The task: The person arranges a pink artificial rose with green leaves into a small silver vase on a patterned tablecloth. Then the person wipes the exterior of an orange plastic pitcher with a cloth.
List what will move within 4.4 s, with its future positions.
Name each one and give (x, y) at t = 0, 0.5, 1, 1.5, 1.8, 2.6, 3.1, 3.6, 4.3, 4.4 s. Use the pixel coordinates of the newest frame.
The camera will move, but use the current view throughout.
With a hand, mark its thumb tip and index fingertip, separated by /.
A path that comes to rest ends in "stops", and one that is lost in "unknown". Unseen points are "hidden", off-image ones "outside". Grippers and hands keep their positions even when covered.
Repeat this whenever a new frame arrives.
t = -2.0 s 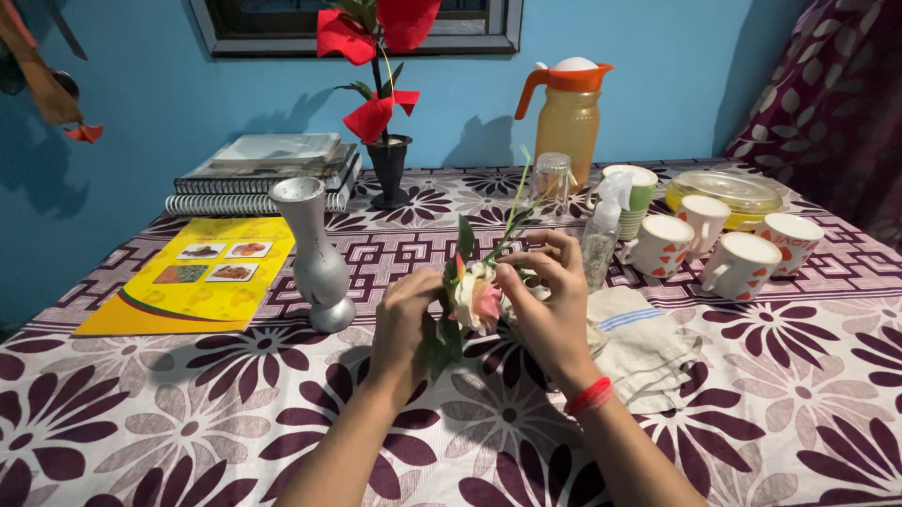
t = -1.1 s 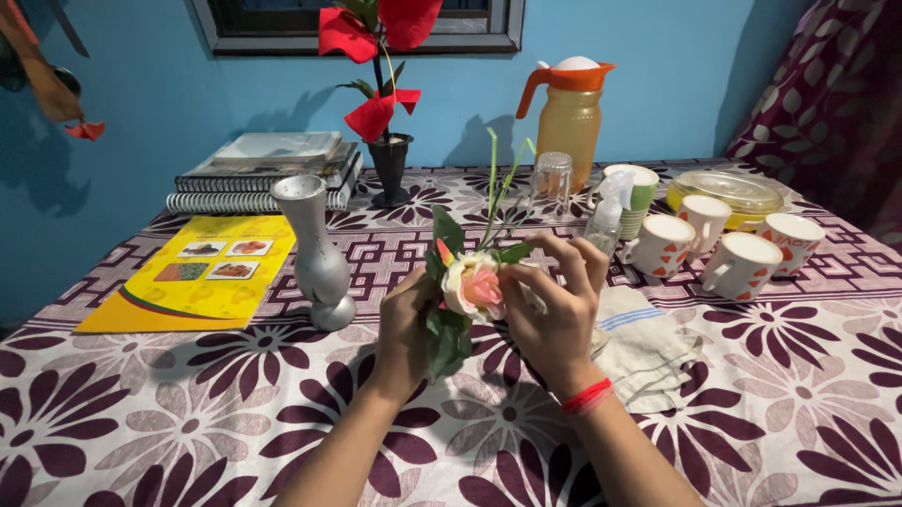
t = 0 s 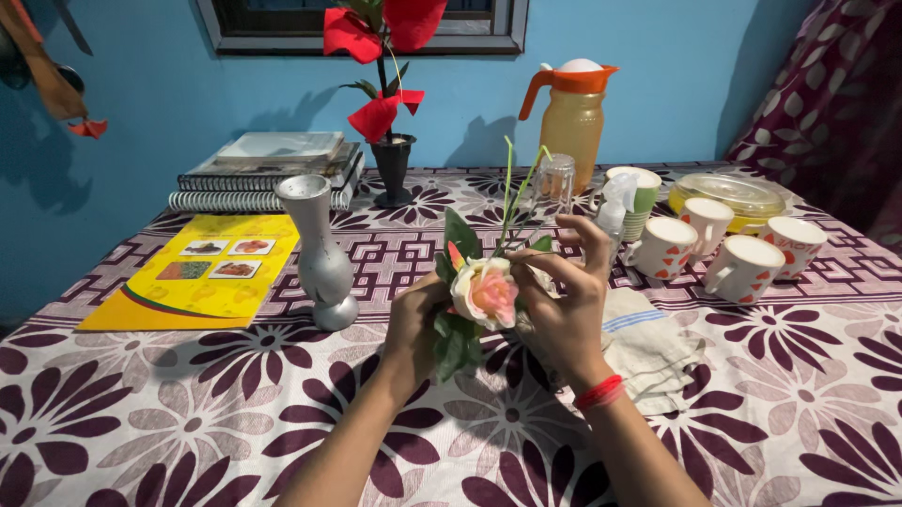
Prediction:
pink artificial rose with green leaves: (485, 293) (482, 283) (486, 287) (480, 279) (479, 276) (483, 284) (478, 271) (447, 267) (427, 234) (428, 235)
left hand: (459, 296)/(474, 285) (456, 288)/(474, 293) (474, 324)/(478, 327) (468, 311)/(478, 311) (471, 309)/(479, 305) (468, 328)/(476, 320) (464, 328)/(471, 306) (454, 304)/(444, 268) (444, 279)/(453, 270) (447, 279)/(456, 268)
right hand: (518, 272)/(516, 255) (545, 260)/(545, 248) (537, 256)/(541, 238) (543, 255)/(545, 236) (529, 263)/(545, 229) (534, 262)/(541, 246) (523, 264)/(532, 243) (559, 250)/(566, 239) (493, 284)/(491, 268) (492, 285)/(490, 269)

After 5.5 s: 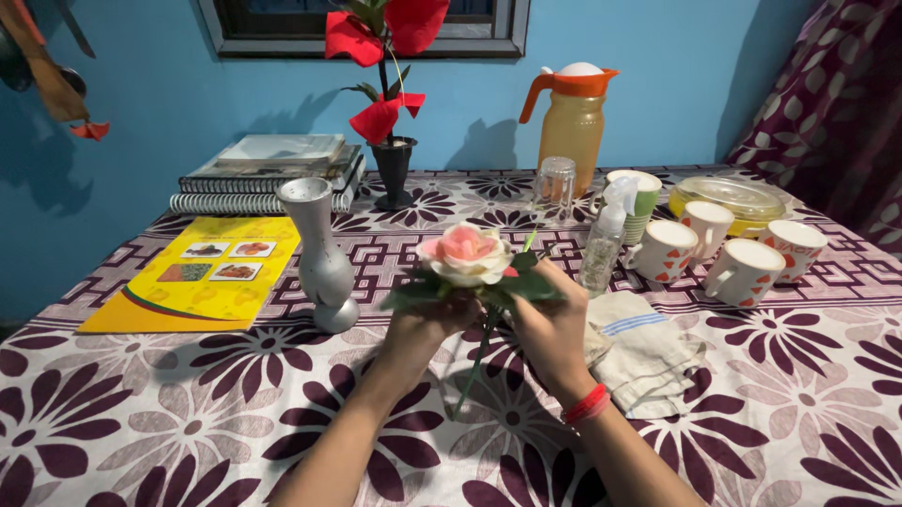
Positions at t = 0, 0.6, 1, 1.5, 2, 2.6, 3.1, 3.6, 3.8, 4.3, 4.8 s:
pink artificial rose with green leaves: (467, 262) (502, 294) (480, 282) (443, 262) (447, 262) (436, 265) (439, 259) (454, 252) (453, 249) stops
left hand: (471, 305)/(475, 296) (465, 320)/(471, 311) (457, 320)/(473, 309) (435, 299)/(441, 293) (411, 277)/(419, 260) (396, 287)/(423, 276) (413, 280)/(436, 276) (466, 293)/(461, 284) (462, 294)/(459, 282) (458, 290)/(459, 281) (465, 303)/(450, 268)
right hand: (513, 291)/(513, 280) (509, 291)/(522, 280) (500, 298)/(527, 233) (475, 323)/(472, 276) (462, 325)/(459, 318) (474, 300)/(472, 290) (471, 304)/(468, 296) (470, 315)/(463, 299) (467, 314)/(462, 306) (464, 315)/(460, 305) (469, 307)/(461, 299)

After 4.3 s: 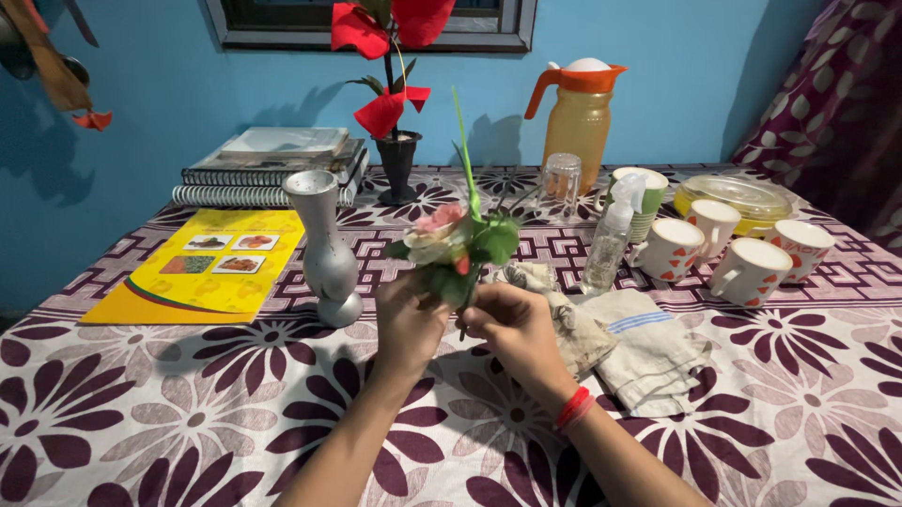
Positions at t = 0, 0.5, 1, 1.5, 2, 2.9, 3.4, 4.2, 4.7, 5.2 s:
pink artificial rose with green leaves: (447, 241) (452, 240) (462, 239) (442, 250) (464, 244) (427, 255) (438, 224) (305, 95) (300, 120) (303, 148)
left hand: (461, 287)/(462, 278) (467, 300)/(453, 266) (470, 286)/(468, 283) (456, 287)/(455, 273) (459, 287)/(461, 276) (448, 290)/(452, 276) (444, 284)/(445, 276) (308, 152)/(313, 139) (306, 167)/(312, 155) (308, 198)/(321, 186)
right hand: (467, 313)/(462, 303) (471, 304)/(463, 297) (477, 300)/(472, 300) (492, 285)/(485, 279) (470, 309)/(464, 296) (463, 311)/(466, 295) (456, 297)/(441, 288) (315, 168)/(306, 155) (328, 194)/(331, 184) (327, 193)/(328, 191)

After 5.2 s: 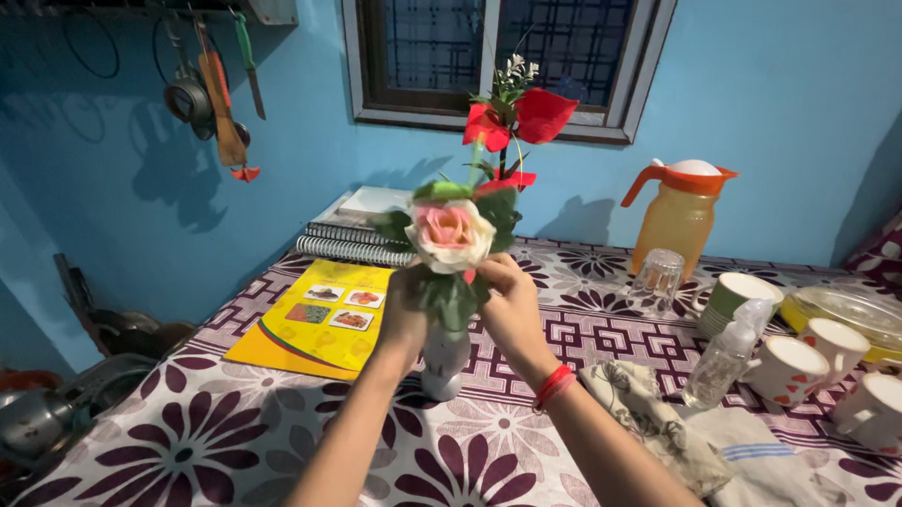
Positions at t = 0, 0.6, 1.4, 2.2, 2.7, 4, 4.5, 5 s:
pink artificial rose with green leaves: (450, 234) (504, 267) (580, 293) (605, 286) (604, 285) (548, 255) (572, 259) (542, 247)
small silver vase: (445, 355) (481, 379) (572, 400) (577, 375) (577, 374) (560, 382) (577, 404) (563, 373)
stained beige cloth: (648, 420) (648, 420) (648, 420) (648, 420) (648, 420) (666, 392) (681, 402) (645, 414)
left hand: (446, 278)/(457, 268) (495, 323)/(492, 307) (587, 356)/(585, 358) (581, 397)/(577, 340) (584, 385)/(581, 342) (556, 347)/(566, 339) (570, 367)/(590, 353) (550, 341)/(583, 346)
right hand: (466, 278)/(464, 274) (522, 286)/(518, 274) (617, 309)/(598, 300) (572, 388)/(585, 357) (556, 419)/(567, 379) (619, 374)/(644, 373) (598, 385)/(615, 346) (573, 419)/(575, 370)

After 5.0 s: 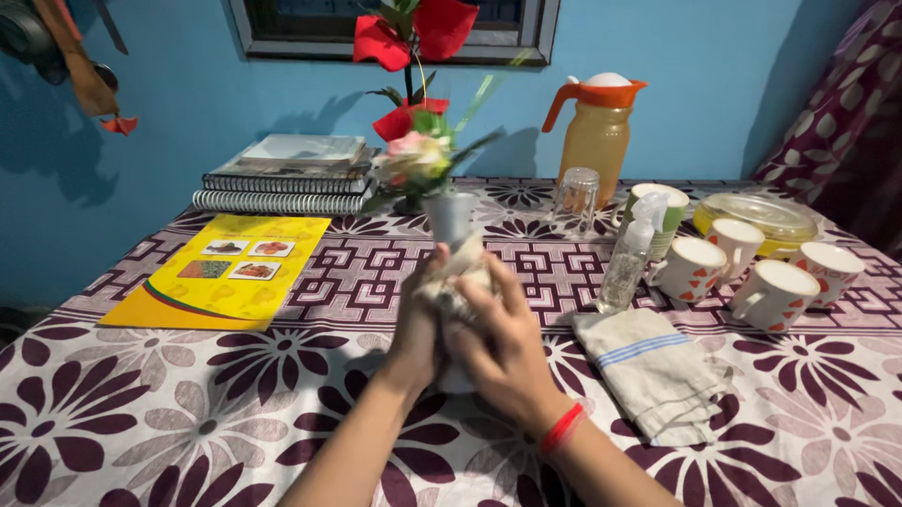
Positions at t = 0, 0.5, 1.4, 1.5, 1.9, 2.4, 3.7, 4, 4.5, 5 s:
pink artificial rose with green leaves: (419, 161) (446, 164) (438, 164) (432, 166) (431, 164) (402, 164) (385, 179) (411, 181) (408, 182) (330, 155)
small silver vase: (451, 289) (467, 312) (470, 307) (461, 303) (464, 304) (454, 293) (423, 269) (434, 262) (411, 277) (363, 252)
stained beige cloth: (457, 282) (494, 280) (492, 272) (466, 276) (499, 270) (491, 278) (513, 291) (545, 325) (514, 318) (477, 315)
left hand: (435, 257)/(474, 261) (452, 262)/(487, 264) (450, 260)/(484, 258) (445, 258)/(477, 261) (445, 256)/(480, 257) (423, 248)/(464, 244) (444, 253)/(417, 261) (461, 268)/(440, 257) (442, 283)/(413, 253) (395, 260)/(325, 224)
right hand: (460, 331)/(458, 282) (485, 325)/(477, 275) (495, 297)/(498, 260) (476, 322)/(476, 271) (493, 290)/(490, 262) (486, 294)/(478, 260) (482, 328)/(524, 258) (441, 358)/(466, 280) (451, 334)/(461, 280) (490, 314)/(498, 277)

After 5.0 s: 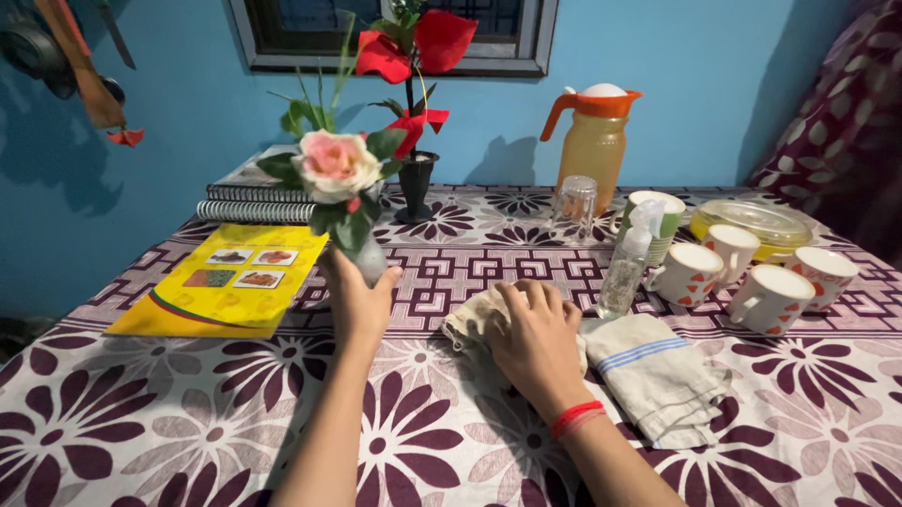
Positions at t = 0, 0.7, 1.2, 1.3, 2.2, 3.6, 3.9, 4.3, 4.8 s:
pink artificial rose with green leaves: (337, 168) (359, 172) (348, 165) stops
stained beige cloth: (486, 321) (489, 324) (493, 328) (490, 325) (498, 290) (468, 379) (469, 382) (474, 385) (444, 413)
white towel with blue stripe: (655, 376) (655, 376) (655, 376) (655, 376) (655, 376) (464, 324) (467, 327) (479, 319) (450, 352)
left hand: (398, 269)/(330, 235) (389, 286)/(333, 255) (382, 289)/(333, 247) (376, 288)/(329, 253) (499, 311)/(460, 277) (442, 298)/(450, 290) (439, 285)/(462, 297) (439, 314)/(449, 310) (418, 333)/(378, 284)
right hand: (493, 322)/(501, 285) (500, 341)/(515, 309) (498, 339)/(520, 317) (500, 333)/(523, 314) (536, 283)/(543, 262) (467, 285)/(465, 263) (491, 332)/(501, 299) (517, 307)/(524, 277) (509, 329)/(510, 310)

